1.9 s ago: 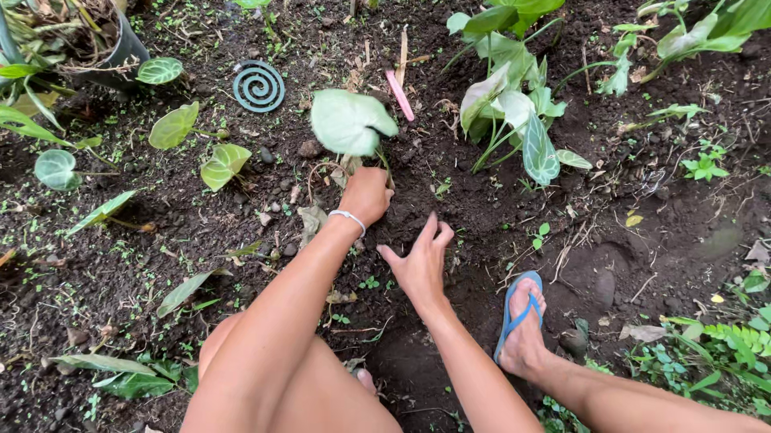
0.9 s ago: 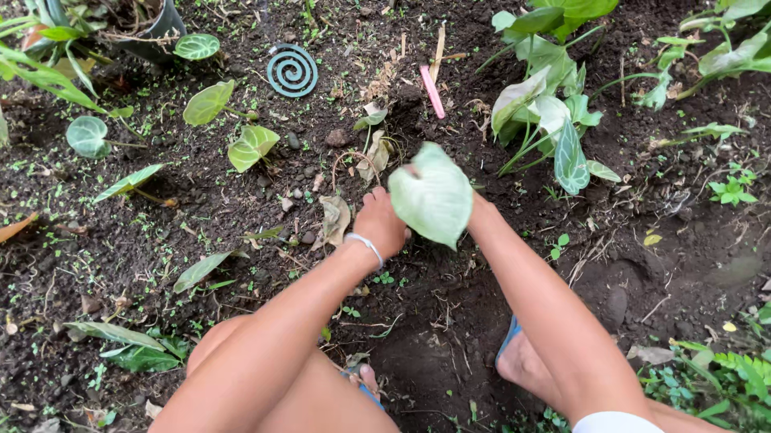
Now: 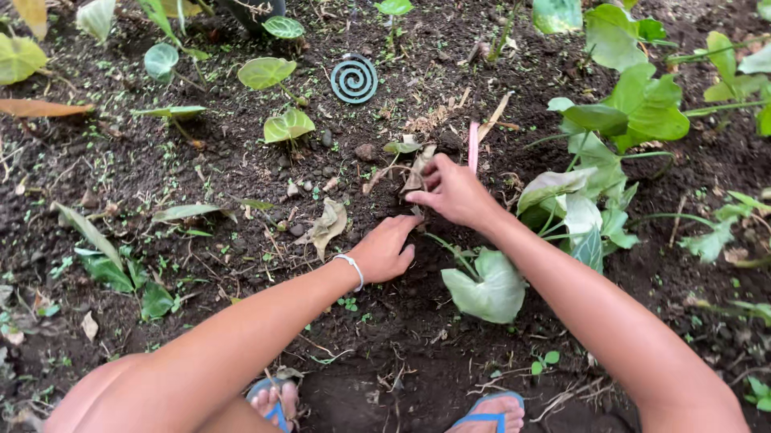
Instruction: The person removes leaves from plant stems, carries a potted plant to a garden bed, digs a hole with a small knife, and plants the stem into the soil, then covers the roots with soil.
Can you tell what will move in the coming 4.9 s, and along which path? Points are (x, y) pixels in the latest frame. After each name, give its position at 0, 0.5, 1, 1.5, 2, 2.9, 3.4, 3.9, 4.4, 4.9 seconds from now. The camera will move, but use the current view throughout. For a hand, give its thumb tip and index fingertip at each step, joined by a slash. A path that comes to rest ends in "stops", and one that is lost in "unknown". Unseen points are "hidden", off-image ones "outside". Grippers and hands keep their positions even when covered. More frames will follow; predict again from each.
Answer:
cutting with pale green heart-shaped leaf: (485, 286) (441, 279) (441, 279) (528, 301) (506, 296) (370, 148) (366, 177) (352, 193) (353, 186) (393, 185)
withered tan leaf with stalk: (418, 168) (412, 163) (325, 311) (338, 311) (342, 306) (275, 359) stops
left hand: (411, 249)/(419, 216) (417, 188)/(420, 175) (317, 313)/(318, 301) (392, 241)/(390, 232) (377, 256)/(365, 250) (419, 198)/(413, 203) (425, 218)/(416, 216) (422, 215)/(419, 213) (423, 216)/(420, 213) (432, 227)/(430, 211)
right hand: (418, 196)/(428, 176) (449, 196)/(460, 179) (441, 199)/(441, 201) (439, 195)/(441, 191) (420, 220)/(421, 212) (438, 198)/(431, 195) (440, 202)/(435, 198) (436, 217)/(450, 199) (425, 257)/(433, 258) (450, 209)/(440, 191)

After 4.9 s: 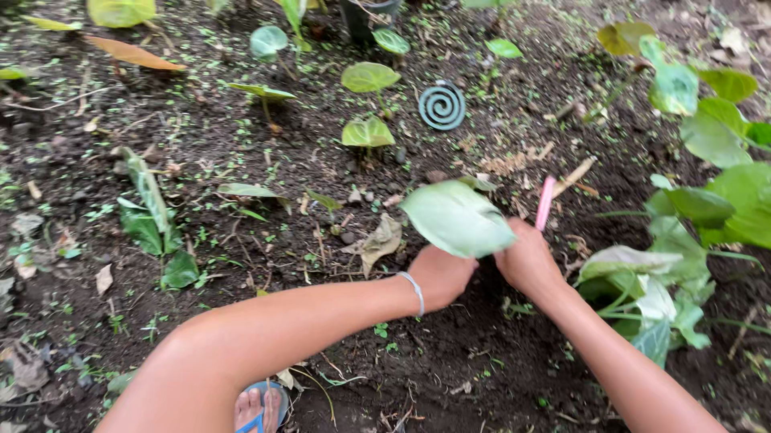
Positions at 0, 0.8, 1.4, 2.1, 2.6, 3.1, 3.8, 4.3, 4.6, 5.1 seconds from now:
cutting with pale green heart-shaped leaf: (458, 219) (534, 305) stops
cutting with pale yellow leaf: hidden hidden outside outside (542, 66) (515, 125) (530, 150) (517, 134) (514, 142) (567, 183)
left hand: (472, 269)/(473, 252) (399, 4)/outside outside unknown
right hand: (492, 255)/(485, 234) (469, 250)/(472, 228) (461, 249)/(466, 227) (490, 230)/(498, 222) (475, 273)/(465, 251) (495, 250)/(496, 234) (506, 210)/(503, 196) (494, 225)/(487, 205) (507, 251)/(511, 212) (492, 240)/(491, 228)

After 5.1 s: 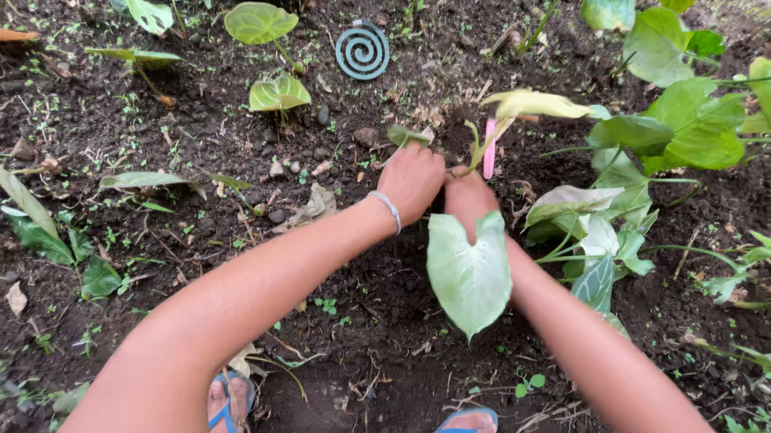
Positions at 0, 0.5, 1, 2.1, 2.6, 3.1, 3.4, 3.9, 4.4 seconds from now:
cutting with pale green heart-shaped leaf: (469, 272) (469, 272) (464, 191) (392, 197) (461, 257) stops
cutting with pale yellow leaf: (504, 123) (458, 88) stops
left hand: (431, 174)/(430, 168) (419, 339)/(456, 320) (426, 231)/(473, 179) (386, 234)/(327, 152) (386, 229)/(382, 179) (415, 221)/(419, 164) (406, 235)/(412, 182) (389, 289)/(394, 231) (416, 285)/(406, 217)
right hand: (445, 194)/(444, 181) (482, 302)/(483, 256) (430, 320)/(464, 291) (464, 262)/(461, 269) (443, 202)/(449, 187) (426, 202)/(437, 166) (430, 209)/(443, 170) (455, 219)/(466, 177) (456, 234)/(463, 198)

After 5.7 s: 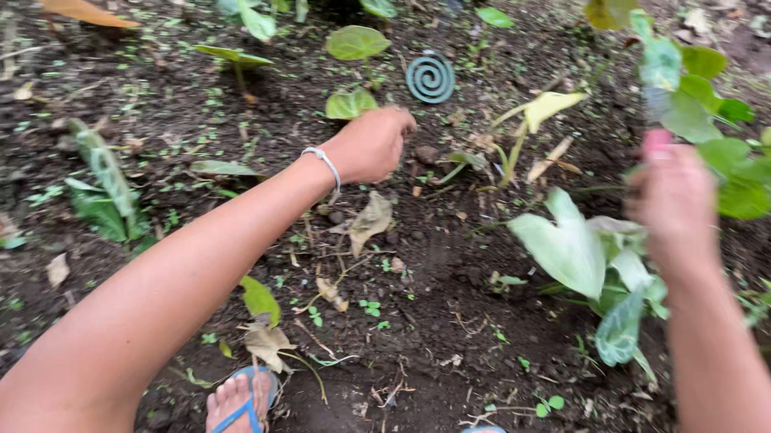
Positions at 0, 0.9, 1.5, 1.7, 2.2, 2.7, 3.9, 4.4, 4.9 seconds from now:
small knife with pink handle: (657, 142) (424, 201) (436, 177) (468, 169) (468, 172) (466, 181) (514, 190) (519, 197) (528, 195)
soil-covered root clump with sprout: hidden hidden hidden hidden (396, 153) (413, 167) (442, 178) (450, 182) (457, 183)
left hand: (395, 144)/(409, 136) (375, 215)/(377, 205) (369, 159)/(370, 144) (389, 171)/(386, 145) (391, 147)/(396, 154) (409, 179)/(409, 165) (458, 196)/(452, 176) (464, 203)/(448, 170) (467, 208)/(451, 180)
right hand: (657, 151)/(646, 163) (429, 201)/(443, 213) (445, 185)/(446, 197) (470, 175)/(472, 186) (474, 179)/(475, 188) (470, 186)/(470, 192) (476, 182)/(492, 201) (477, 191)/(507, 218) (489, 187)/(491, 177)

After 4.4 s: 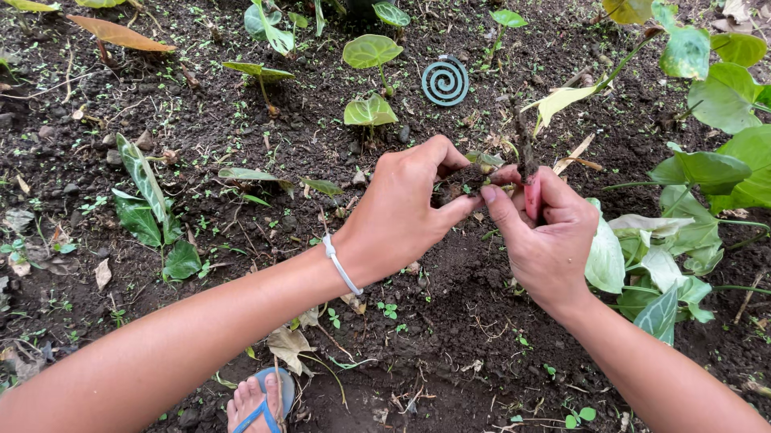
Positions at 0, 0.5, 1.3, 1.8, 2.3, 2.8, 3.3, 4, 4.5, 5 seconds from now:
small knife with pink handle: (531, 192) (542, 190) (535, 186) (513, 166) (472, 202) (443, 235) (450, 214) (438, 198) (420, 226) (438, 218)
soil-covered root clump with sprout: (464, 182) (471, 182) (470, 191) (434, 143) hidden hidden hidden hidden hidden hidden
left hand: (477, 201)/(460, 168) (481, 206)/(464, 179) (455, 168)/(484, 188) (403, 145)/(418, 156) (258, 293)/(252, 264) (375, 214)/(394, 186) (362, 230)/(366, 182) (377, 201)/(358, 150) (376, 224)/(362, 172) (378, 225)/(369, 174)
right hand: (492, 190)/(524, 216) (504, 186)/(506, 175) (508, 186)/(507, 179) (519, 171)/(498, 180) (478, 211)/(477, 202) (448, 233)/(463, 247) (456, 214)/(464, 223) (444, 205)/(455, 218) (421, 221)/(432, 234) (440, 214)/(456, 226)

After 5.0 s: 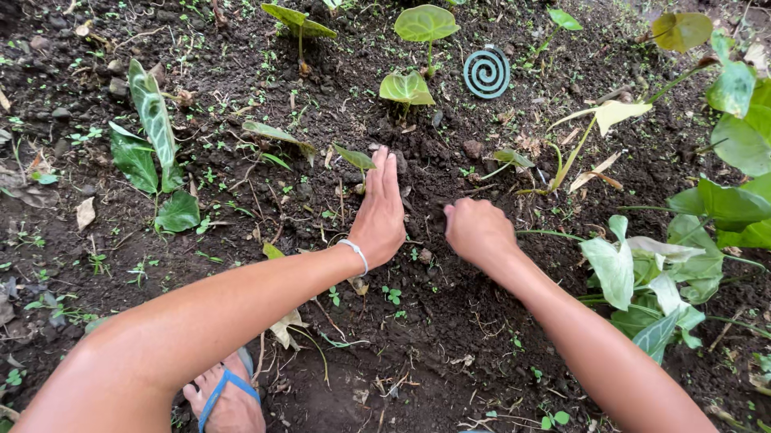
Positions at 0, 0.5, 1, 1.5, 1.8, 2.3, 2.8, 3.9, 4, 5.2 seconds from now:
small knife with pink handle: (448, 210) (441, 196) (420, 205) (432, 200) (436, 205) (467, 212) (480, 216) (417, 343) stops
cutting with green-white variegated leaf: outside outside outside outside outside outside outside outside outside (300, 61)
left hand: (387, 208)/(388, 154) (382, 210)/(381, 153) (390, 211)/(380, 150) (397, 195)/(378, 138) (399, 196)/(382, 142) (411, 191)/(411, 165) (413, 197)/(426, 165) (428, 63)/(430, 73) (409, 10)/(413, 19) outside
right hand: (451, 207)/(463, 221) (443, 194)/(447, 209) (420, 202)/(431, 218) (429, 198)/(433, 216) (438, 201)/(438, 209) (468, 209)/(477, 218) (480, 215)/(494, 227) (403, 195)/(408, 195) (401, 192)/(404, 188) (402, 190)/(397, 184)

